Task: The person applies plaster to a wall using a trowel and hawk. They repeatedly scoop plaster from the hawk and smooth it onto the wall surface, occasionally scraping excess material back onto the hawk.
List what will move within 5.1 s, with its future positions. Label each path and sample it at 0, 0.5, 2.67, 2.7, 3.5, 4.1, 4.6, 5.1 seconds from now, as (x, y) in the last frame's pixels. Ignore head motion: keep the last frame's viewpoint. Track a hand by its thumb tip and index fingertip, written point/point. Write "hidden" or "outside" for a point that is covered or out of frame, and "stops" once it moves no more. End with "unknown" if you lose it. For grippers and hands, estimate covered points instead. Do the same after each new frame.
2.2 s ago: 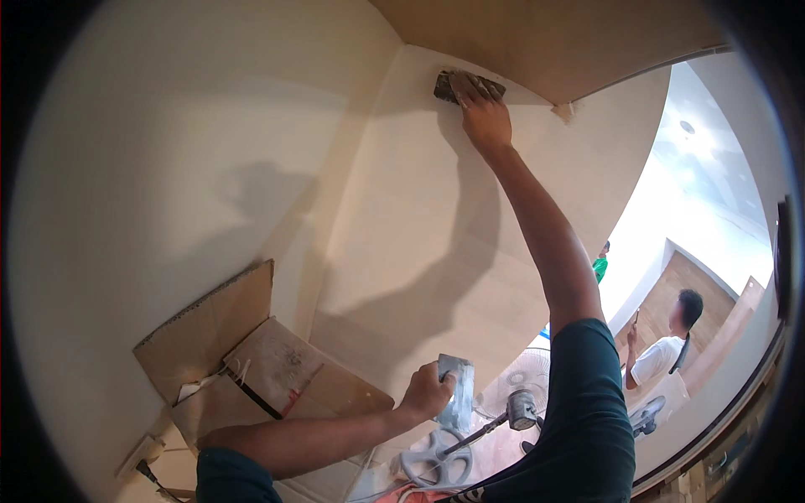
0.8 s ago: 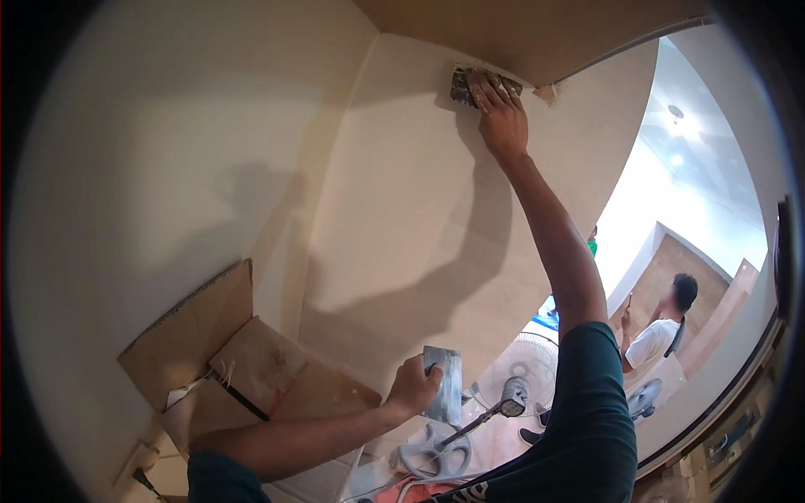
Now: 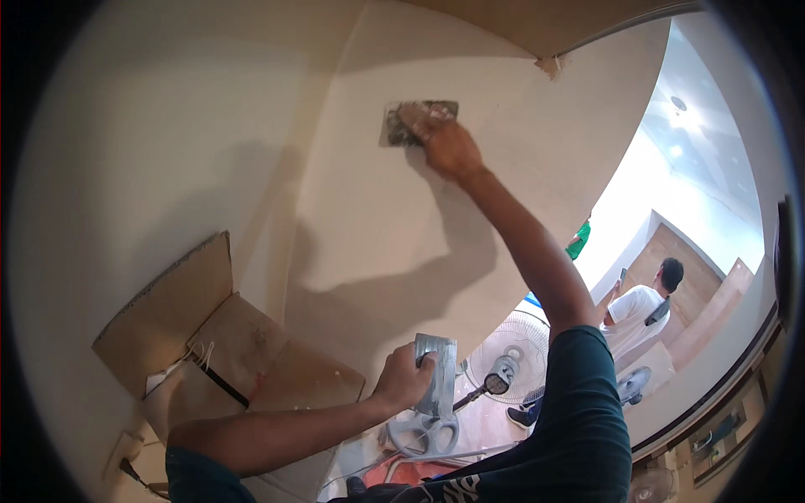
smaller metal plaster scraper: (421, 123) (426, 286) (413, 341) (416, 344) (549, 142) (500, 144) (472, 287) (417, 450)
wide metal plate (hawk): (435, 375) (443, 380) (482, 378) (482, 381) (450, 371) (449, 373) (456, 387) (437, 396)
left hand: (436, 354)/(425, 362) (441, 361)/(432, 358) (477, 390)/(472, 381) (476, 387)/(472, 377) (450, 356)/(444, 355) (450, 358)/(444, 357) (458, 381)/(446, 373) (438, 378)/(434, 382)
right hand: (432, 139)/(413, 112) (430, 296)/(414, 282) (418, 351)/(403, 338) (422, 353)/(407, 341) (565, 153)/(538, 143) (514, 168)/(500, 132) (477, 306)/(467, 286) (429, 449)/(420, 454)

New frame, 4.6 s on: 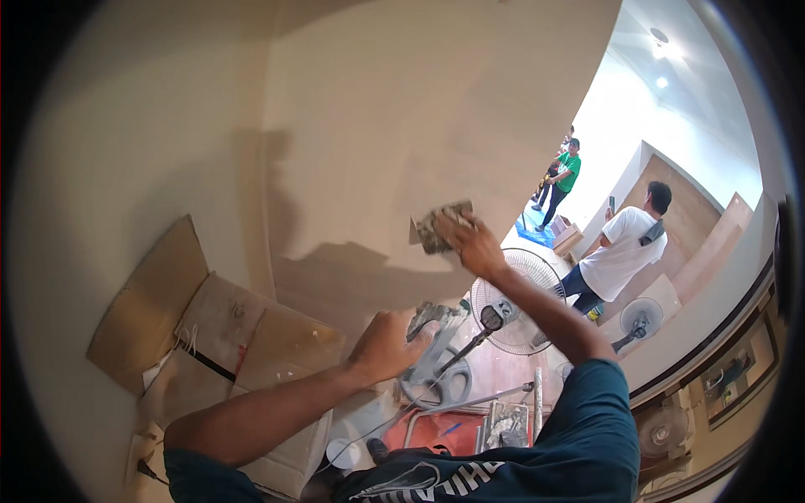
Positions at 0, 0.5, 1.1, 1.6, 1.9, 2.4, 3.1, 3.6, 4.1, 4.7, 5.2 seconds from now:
smaller metal plaster scraper: (445, 226) (423, 402) (419, 383) (416, 383) (425, 375) (429, 335) (421, 342) (433, 355) (439, 332) (499, 260) (486, 252)
wide metal plate (hawk): (434, 333) (418, 345) (396, 333) (396, 337) (402, 334) (380, 314) (396, 315) (390, 315) (382, 300) (386, 303) (385, 309)
left hand: (434, 326)/(422, 319) (415, 326)/(413, 330) (391, 312)/(394, 313) (393, 315)/(394, 315) (397, 312)/(399, 315) (376, 297)/(374, 295) (399, 299)/(396, 282) (387, 296)/(384, 290) (382, 290)/(372, 274) (383, 290)/(374, 275) (383, 293)/(375, 282)
right hand: (454, 246)/(440, 226) (435, 400)/(427, 406) (427, 383)/(421, 385) (420, 384)/(419, 386) (428, 380)/(427, 375) (424, 350)/(425, 321) (423, 363)/(417, 341) (433, 366)/(439, 341) (437, 359)/(426, 342) (489, 269)/(487, 245) (488, 263)/(486, 239)

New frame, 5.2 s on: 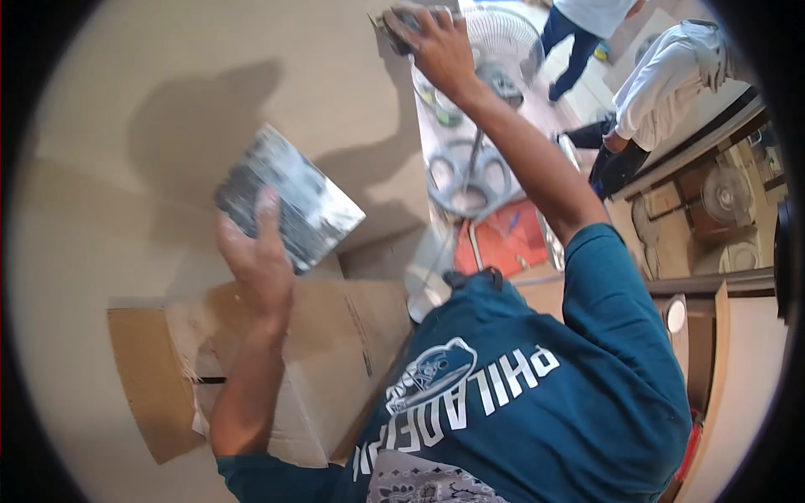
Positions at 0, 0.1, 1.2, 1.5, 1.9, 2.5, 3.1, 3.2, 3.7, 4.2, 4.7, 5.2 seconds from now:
smaller metal plaster scraper: (402, 30) (410, 52) (311, 230) (435, 429) (497, 496) (506, 493) (487, 493) (489, 478) (497, 489) (465, 479) (424, 493) outside
wide metal plate (hawk): (289, 199) (290, 196) (445, 471) outside (579, 500) (550, 502) (549, 495) (544, 495) (536, 496) (530, 494) outside outside
plaster-coated mixing stick: hidden hidden outside outside outside outside outside outside outside (495, 493) (469, 502) outside
left hand: (265, 189)/(258, 179) (265, 181)/(261, 171) (435, 499)/(423, 485) outside outside outside outside outside outside (546, 502)/outside outside outside
right hand: (415, 41)/(391, 16) (424, 60)/(402, 40) (284, 231)/(238, 214) (401, 471)/(398, 456) outside outside outside (500, 501)/(487, 497) outside/(491, 502) outside/(467, 496) outside outside

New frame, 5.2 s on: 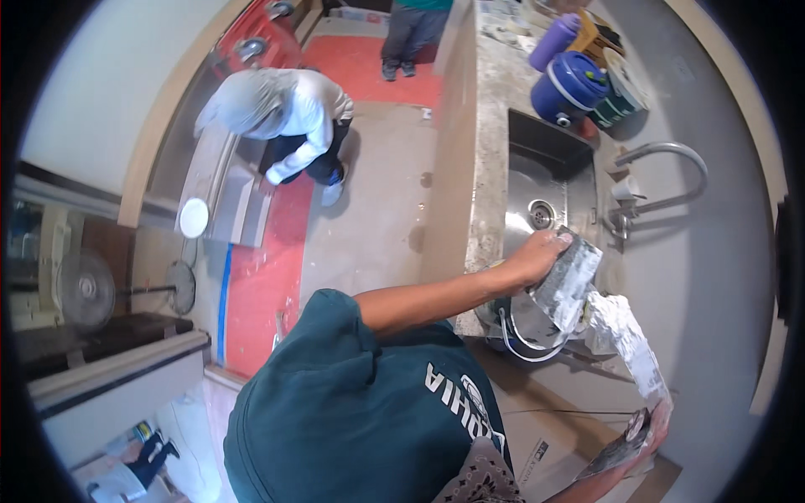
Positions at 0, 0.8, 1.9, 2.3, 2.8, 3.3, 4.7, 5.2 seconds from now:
smaller metal plaster scraper: (616, 449) (626, 434) (578, 409) (587, 425) (545, 363) (577, 395) (625, 318) (639, 348)
wide metal plate (hawk): (566, 279) (551, 275) (546, 270) (548, 241) (559, 238) (570, 240) (586, 277) (585, 275)
plaster-coated mixing stick: (633, 348) (640, 337) (588, 333) (602, 354) (549, 307) (534, 326) stops
left hand: (567, 236)/(570, 252) (546, 234)/(558, 248) (555, 236)/(562, 250) (551, 202)/(561, 221) (563, 203)/(574, 222) (577, 204)/(585, 224) (606, 251)/(594, 268) (583, 240)/(581, 256)
right hand: (668, 401)/(660, 397) (650, 391)/(657, 383) (591, 405)/(603, 378) (606, 411)/(618, 392) (555, 322)/(558, 312) (601, 373)/(589, 377) (605, 341)/(610, 318) (631, 349)/(641, 331)

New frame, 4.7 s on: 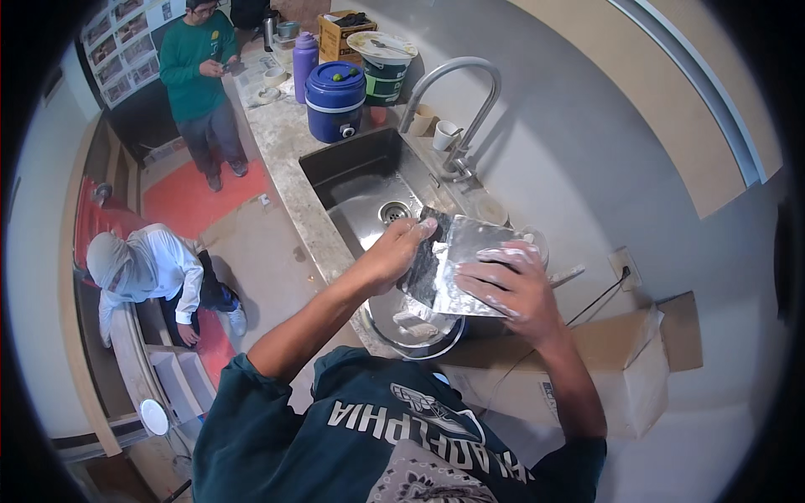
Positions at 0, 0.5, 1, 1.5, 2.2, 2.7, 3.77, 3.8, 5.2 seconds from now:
smaller metal plaster scraper: (484, 267) (531, 272) (510, 273) (526, 303) (510, 296) (514, 298) (578, 333) (585, 346) (510, 364)
wide metal plate (hawk): (431, 258) (438, 252) (448, 229) (423, 253) (405, 251) (411, 250) (417, 270) (417, 270) (437, 292)
left hand: (430, 223)/(435, 243) (412, 227)/(424, 239) (405, 202)/(426, 199) (390, 232)/(410, 226) (375, 230)/(397, 226) (381, 231)/(397, 225) (381, 260)/(401, 258) (380, 260)/(400, 258) (440, 260)/(440, 269)
right hand: (483, 299)/(466, 280) (526, 278)/(519, 258) (509, 264)/(515, 249) (533, 313)/(525, 308) (519, 301)/(513, 296) (520, 312)/(517, 305) (551, 319)/(548, 312) (559, 321)/(557, 314) (516, 368)/(514, 360)

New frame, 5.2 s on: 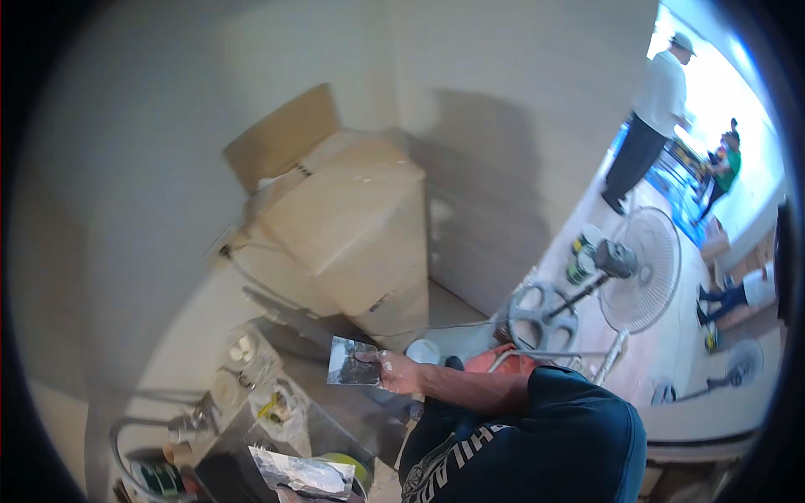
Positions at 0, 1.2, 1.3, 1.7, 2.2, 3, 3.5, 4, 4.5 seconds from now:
smaller metal plaster scraper: (355, 362) (526, 250) (532, 257) (565, 311) (549, 209) (623, 141) outside outside outside
wide metal plate (hawk): (302, 475) (508, 175) (504, 173) (489, 188) (505, 195) (516, 190) (524, 199) (532, 204) (528, 198)
left hand: (273, 488)/(282, 473) (502, 143)/(509, 157) (499, 142)/(505, 155) (485, 160)/(499, 173) (506, 160)/(522, 180) (507, 163)/(521, 178) (514, 171)/(526, 185) (517, 174)/(524, 191) (516, 165)/(531, 183)
right hand: (358, 354)/(351, 356) (539, 245)/(526, 242) (546, 251)/(533, 248) (566, 307)/(566, 307) (546, 237)/(541, 209) (616, 157)/(609, 141) outside outside outside

